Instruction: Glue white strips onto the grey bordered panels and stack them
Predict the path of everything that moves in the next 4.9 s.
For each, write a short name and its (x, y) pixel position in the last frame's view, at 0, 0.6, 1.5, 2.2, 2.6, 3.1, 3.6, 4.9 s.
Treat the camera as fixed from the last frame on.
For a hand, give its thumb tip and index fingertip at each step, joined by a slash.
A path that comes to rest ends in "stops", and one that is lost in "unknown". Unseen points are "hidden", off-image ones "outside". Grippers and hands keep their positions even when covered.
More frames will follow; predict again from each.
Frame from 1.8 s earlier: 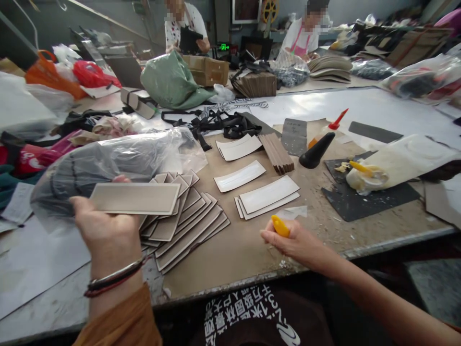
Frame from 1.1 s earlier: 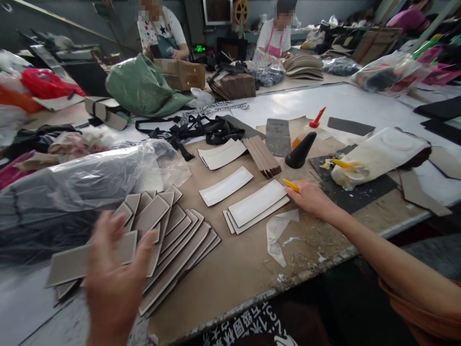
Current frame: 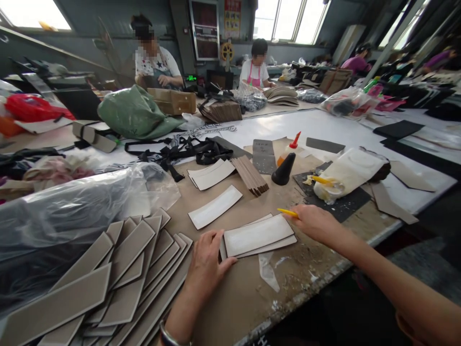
yellow-handled glue brush: (290, 213) (273, 175) (273, 175) (349, 283) (316, 331) (332, 297) (305, 294) (278, 289)
glue-coated bordered panel: (258, 235) (256, 237) (268, 259) (263, 276) (263, 276) (263, 276) (263, 276) (253, 284)
plain grey-beige strip: hidden (254, 171) (262, 166) (278, 287) (279, 311) (300, 283) (276, 281) (256, 283)
off-white bordered panel: (267, 247) (259, 237) stops
off-white bordered panel: (223, 248) (246, 228) stops
left hand: (229, 256)/(223, 232) (227, 260)/(223, 236) (238, 280)/(233, 252) (241, 280)/(245, 246) (257, 314)/(264, 286) (254, 299)/(251, 254) (242, 314)/(233, 266) (238, 313)/(237, 288)
right hand: (287, 216)/(292, 222) (264, 176)/(268, 186) (274, 178)/(274, 180) (319, 280)/(335, 299) (303, 335)/(298, 301) (318, 300)/(318, 282) (308, 289)/(287, 270) (276, 277)/(267, 270)

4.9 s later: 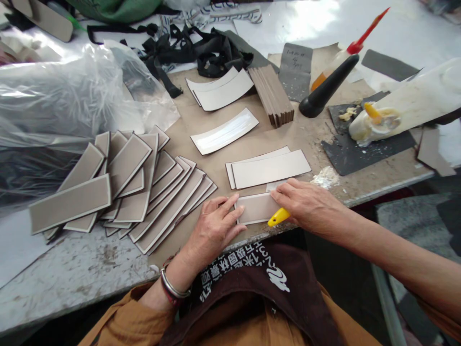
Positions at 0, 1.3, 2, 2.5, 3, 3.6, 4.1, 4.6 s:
yellow-handled glue brush: (282, 214) (318, 207) (312, 208) (311, 240) (303, 246) (325, 209) (350, 196) (345, 179)
glue-coated bordered panel: (261, 208) (273, 206) (271, 203) (278, 201) (278, 201) (278, 201) (286, 203) (281, 217)
plain grey-beige strip: (262, 208) (271, 206) (270, 203) (278, 201) (278, 201) (278, 201) (286, 203) (281, 217)
left hand: (241, 226)/(242, 210) (238, 225)/(245, 208) (279, 235)/(274, 201) (272, 236)/(272, 203) (288, 242)/(275, 206) (288, 241)/(283, 205) (281, 216)/(273, 185) (290, 211)/(281, 217)
right hand: (282, 205)/(274, 199) (314, 207)/(306, 192) (313, 208)/(304, 192) (311, 222)/(295, 208) (303, 225)/(284, 212) (329, 206)/(312, 191) (325, 202)/(336, 209) (319, 182)/(312, 192)

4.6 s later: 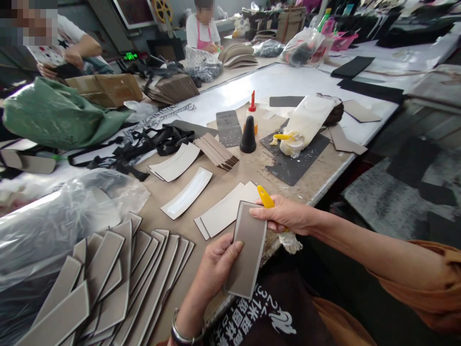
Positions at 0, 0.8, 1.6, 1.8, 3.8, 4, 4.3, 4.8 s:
yellow-handled glue brush: (268, 201) (244, 194) (237, 240) (235, 239) hidden hidden (232, 249) (265, 199)
glue-coated bordered panel: (246, 250) (237, 242) (199, 226) (197, 228) hidden (189, 231) (180, 268) outside
plain grey-beige strip: (246, 250) (237, 242) (199, 226) (197, 228) hidden (189, 231) (180, 268) outside
left hand: (244, 243)/(248, 249) (237, 222)/(241, 219) (192, 210)/(192, 205) (185, 209)/(195, 204) unknown
right hand: (247, 213)/(257, 218) (229, 206)/(235, 209) (226, 249)/(235, 253) (223, 249)/(234, 254) unknown

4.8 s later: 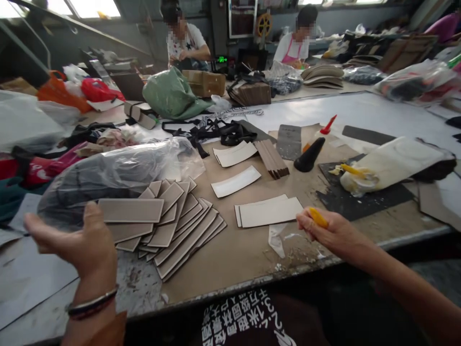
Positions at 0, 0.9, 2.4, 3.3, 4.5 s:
yellow-handled glue brush: (318, 218) (323, 198) (255, 162) (328, 203) (295, 161)
glue-coated bordered panel: (236, 182) (236, 182) (228, 179) (278, 216) (274, 220)
off-white bordered panel: (271, 212) (277, 202) (260, 199) (255, 190) (249, 187)
off-white bordered panel: (262, 202) (262, 202) (253, 190) (248, 179) (242, 174)
left hand: (108, 211)/(117, 201) (259, 221)/(253, 202) (249, 213)/(243, 197) (239, 202)/(237, 189) (230, 197)/(231, 190)
right hand: (295, 216)/(300, 230) (320, 184)/(307, 197) (254, 174)/(255, 177) (308, 211)/(321, 218) (296, 164)/(295, 168)

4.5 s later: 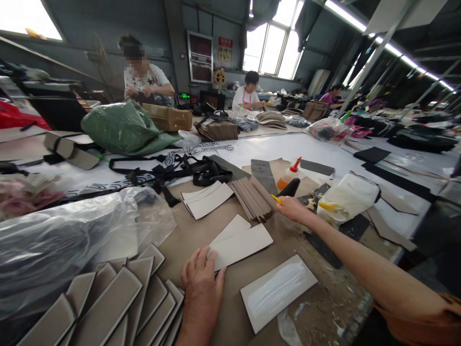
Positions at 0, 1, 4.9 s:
yellow-handled glue brush: (278, 201) (275, 291) (307, 287)
plain grey-beige strip: (264, 192) (230, 277) (279, 287)
left hand: (216, 264)/(216, 252) (253, 307)/(238, 265) unknown
right hand: (279, 204)/(279, 208) (267, 311)/(262, 280) (308, 297)/(293, 277)

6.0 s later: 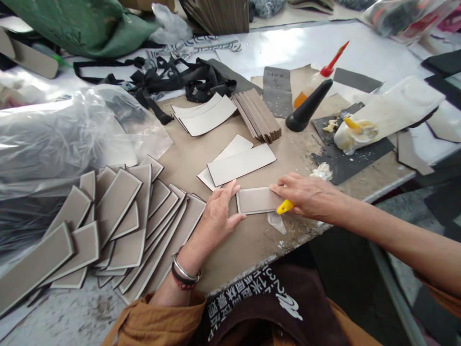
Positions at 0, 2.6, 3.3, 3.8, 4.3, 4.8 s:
yellow-handled glue brush: (288, 205) hidden hidden (343, 209) (323, 219) (318, 201)
glue-coated bordered panel: (261, 201) hidden hidden (272, 191) stops
plain grey-beige strip: (263, 200) hidden hidden (279, 200) (276, 197) (274, 197)

